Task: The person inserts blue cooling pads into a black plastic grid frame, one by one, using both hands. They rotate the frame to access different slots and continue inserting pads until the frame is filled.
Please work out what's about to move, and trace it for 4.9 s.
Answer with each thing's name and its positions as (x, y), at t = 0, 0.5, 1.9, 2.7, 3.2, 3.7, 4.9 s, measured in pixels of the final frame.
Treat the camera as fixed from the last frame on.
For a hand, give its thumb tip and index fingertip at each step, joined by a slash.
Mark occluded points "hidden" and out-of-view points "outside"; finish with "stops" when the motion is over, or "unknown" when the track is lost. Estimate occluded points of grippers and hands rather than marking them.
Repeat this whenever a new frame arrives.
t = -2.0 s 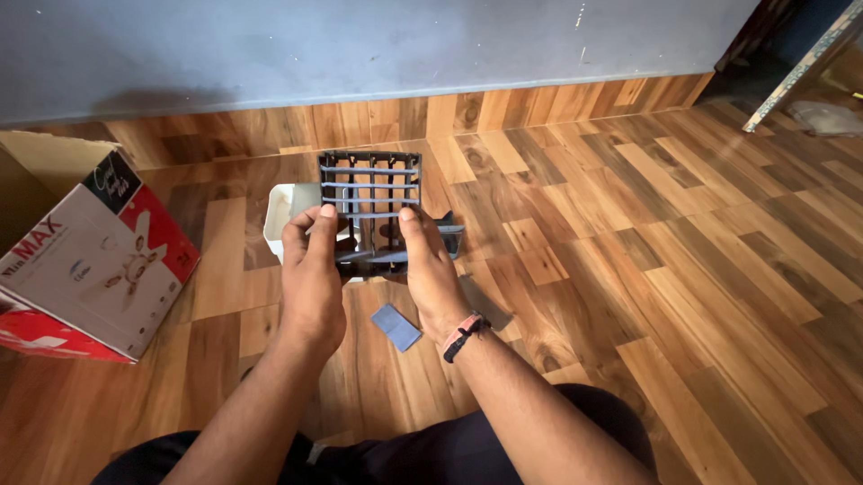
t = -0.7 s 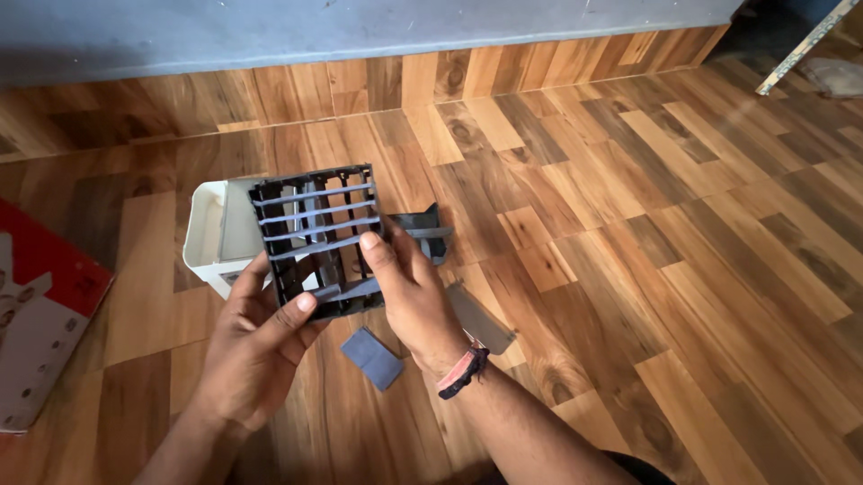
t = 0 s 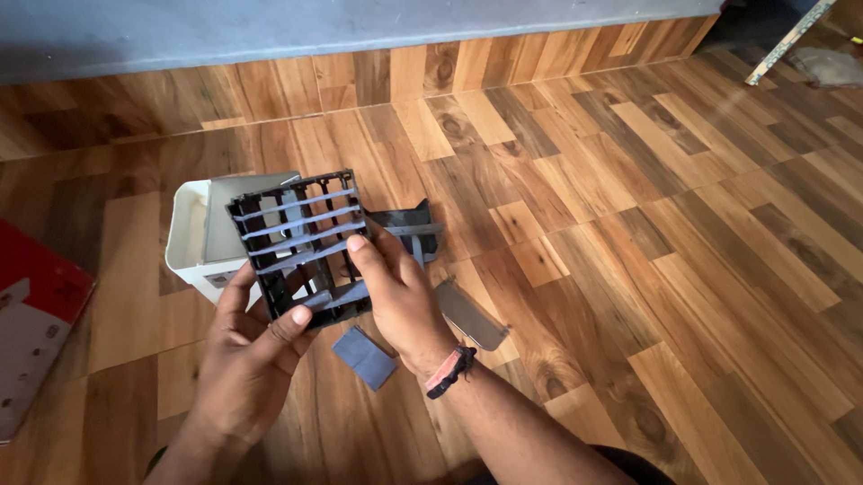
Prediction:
black plastic grid frame with blue pads: (303, 251) (287, 252) (292, 248) (335, 270) (341, 276) (326, 267) (318, 291)
left hand: (299, 311)/(272, 255) (283, 317)/(257, 256) (286, 310)/(264, 258) (313, 330)/(287, 266) (320, 333)/(295, 269) (308, 322)/(286, 270) (294, 303)/(297, 282)
right hand: (359, 241)/(346, 221) (348, 242)/(345, 218) (305, 331)/(305, 253) (331, 290)/(331, 279) (323, 292)/(328, 283) (364, 259)/(406, 198) (352, 285)/(341, 258)

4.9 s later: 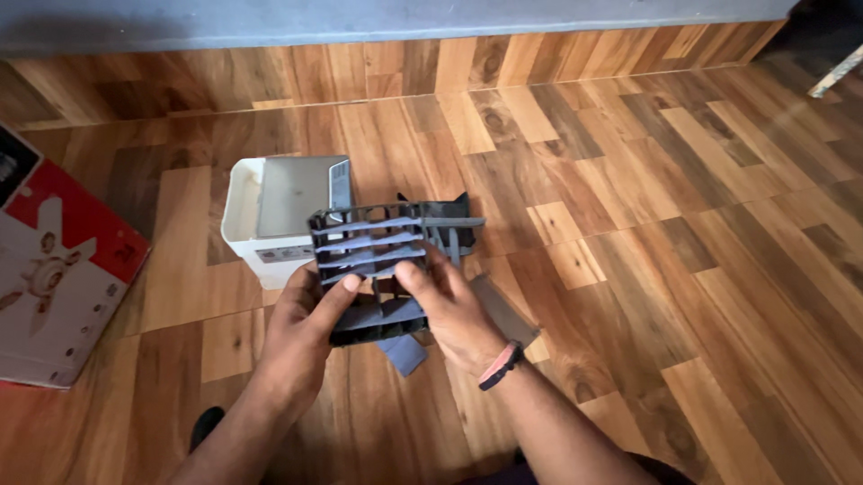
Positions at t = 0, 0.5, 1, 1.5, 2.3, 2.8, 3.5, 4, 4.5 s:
black plastic grid frame with blue pads: (371, 271) (368, 273) (373, 264) (371, 261) (361, 263) (359, 263) (351, 262) (342, 268) (338, 268)
left hand: (350, 280)/(350, 260) (337, 278)/(348, 264) (324, 269)/(344, 253) (327, 275)/(338, 256) (325, 273)/(339, 258) (330, 280)/(339, 253) (320, 288)/(323, 260) (305, 292)/(306, 270) (300, 301)/(310, 284)
right hand: (406, 268)/(393, 241) (403, 262)/(386, 248) (420, 255)/(403, 233) (413, 254)/(394, 242) (407, 258)/(399, 228) (406, 254)/(393, 228) (404, 247)/(385, 223) (400, 254)/(380, 230) (395, 244)/(371, 227)

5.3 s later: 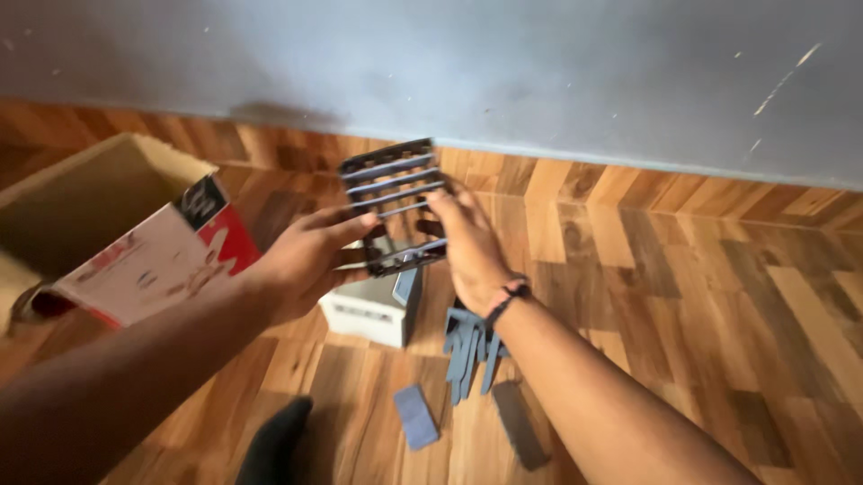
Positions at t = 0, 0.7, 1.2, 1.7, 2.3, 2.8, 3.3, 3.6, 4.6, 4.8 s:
black plastic grid frame with blue pads: (396, 206) (383, 252) (369, 268) (393, 289) (383, 284) (384, 282) (388, 290) (391, 293) (399, 304) (399, 303)
left hand: (369, 214)/(380, 213) (334, 262)/(349, 254) (336, 283)/(360, 274) (370, 307)/(377, 281) (360, 306)/(383, 292) (360, 309)/(386, 296) (360, 311)/(381, 298) (362, 314)/(376, 295) (376, 310)/(377, 300) (373, 309)/(375, 295)
right hand: (436, 194)/(427, 174) (436, 240)/(419, 230) (420, 271)/(418, 238) (434, 291)/(438, 267) (397, 325)/(412, 260) (388, 331)/(396, 278) (432, 304)/(436, 270) (438, 305)/(438, 273) stops

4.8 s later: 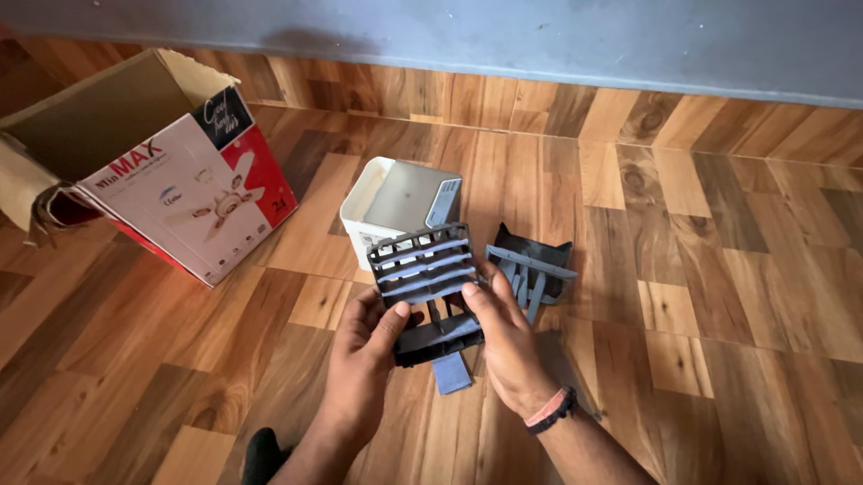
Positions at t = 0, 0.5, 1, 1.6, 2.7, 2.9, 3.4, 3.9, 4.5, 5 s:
black plastic grid frame with blue pads: (427, 294) (429, 293) (418, 301) (424, 300) (441, 308) (439, 310) (443, 304) (448, 308) (429, 301) (416, 301)
left hand: (399, 306)/(399, 285) (401, 303)/(403, 282) (406, 305)/(406, 297) (408, 316)/(400, 285) (424, 330)/(417, 286) (425, 331)/(418, 290) (429, 334)/(423, 284) (432, 337)/(430, 285) (406, 332)/(407, 278) (405, 307)/(401, 290)
right hand: (473, 288)/(465, 258) (471, 287)/(471, 256) (458, 294)/(458, 264) (451, 309)/(453, 288) (430, 325)/(432, 316) (425, 325)/(431, 318) (430, 323)/(427, 309) (426, 322)/(427, 311) (462, 305)/(461, 292) (469, 286)/(475, 239)

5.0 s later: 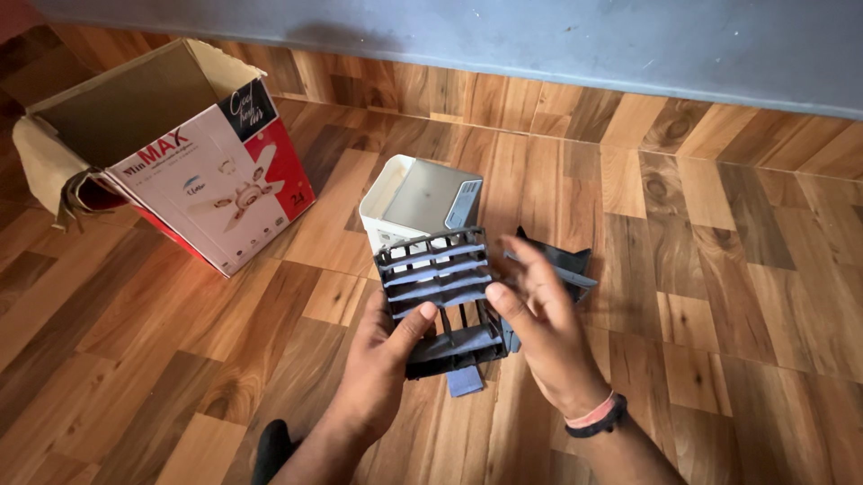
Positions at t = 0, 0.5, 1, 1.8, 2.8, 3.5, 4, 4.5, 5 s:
black plastic grid frame with blue pads: (440, 302) (439, 298) (422, 275) (428, 285) (420, 277) (431, 288) (436, 287) (430, 289) (384, 263)
left hand: (429, 307)/(423, 290) (430, 309)/(419, 275) (395, 296)/(400, 267) (403, 303)/(397, 263) (392, 300)/(381, 252) (408, 308)/(397, 262) (406, 304)/(399, 264) (399, 299)/(396, 271) (362, 307)/(357, 265)
right hand: (496, 290)/(502, 241) (483, 295)/(476, 258) (485, 290)/(479, 259) (475, 284)/(465, 259) (476, 281)/(467, 259) (482, 286)/(475, 268) (483, 279)/(471, 261) (474, 275)/(462, 262) (493, 281)/(480, 262)

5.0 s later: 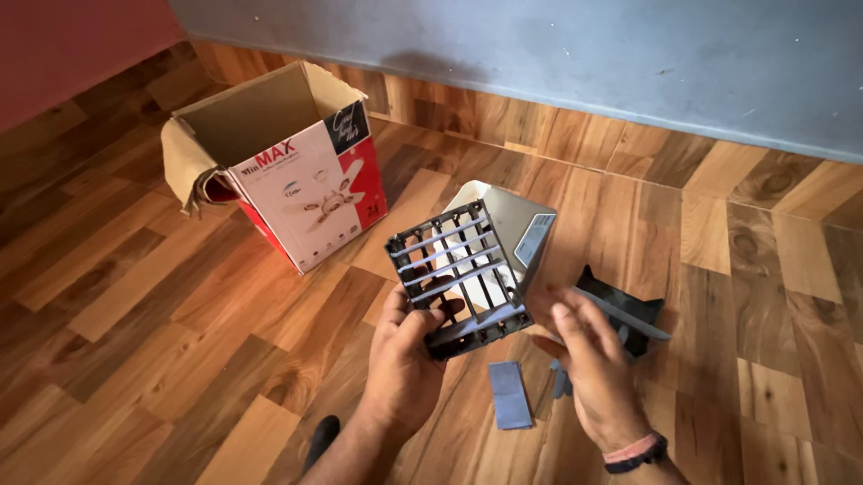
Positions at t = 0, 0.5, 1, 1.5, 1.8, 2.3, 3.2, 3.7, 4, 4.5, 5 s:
black plastic grid frame with blue pads: (458, 279) (467, 290) (449, 280) (434, 274) (430, 271) (428, 266) (415, 264) (392, 259) (390, 257) (376, 256) (381, 254)
blue cooling pad: (510, 395) (506, 392) (516, 359) (529, 284) (531, 291) (492, 286) (453, 313) (442, 296) (422, 261) (411, 273) (405, 277)
left hand: (434, 316)/(433, 277) (440, 328)/(434, 281) (423, 318)/(417, 274) (410, 312)/(401, 264) (406, 309)/(397, 264) (401, 313)/(402, 263) (389, 312)/(388, 254) (373, 310)/(368, 239) (367, 308)/(359, 241) (353, 310)/(347, 240) (358, 308)/(349, 238)
right hand: (560, 312)/(548, 292) (498, 415)/(522, 376) (524, 366)/(532, 365) (553, 292)/(548, 270) (558, 295)/(548, 272) (545, 287)/(541, 275) (498, 289)/(490, 278) (480, 263)/(473, 248) (478, 236)/(469, 223) (461, 246)/(453, 237) (449, 251)/(442, 242)

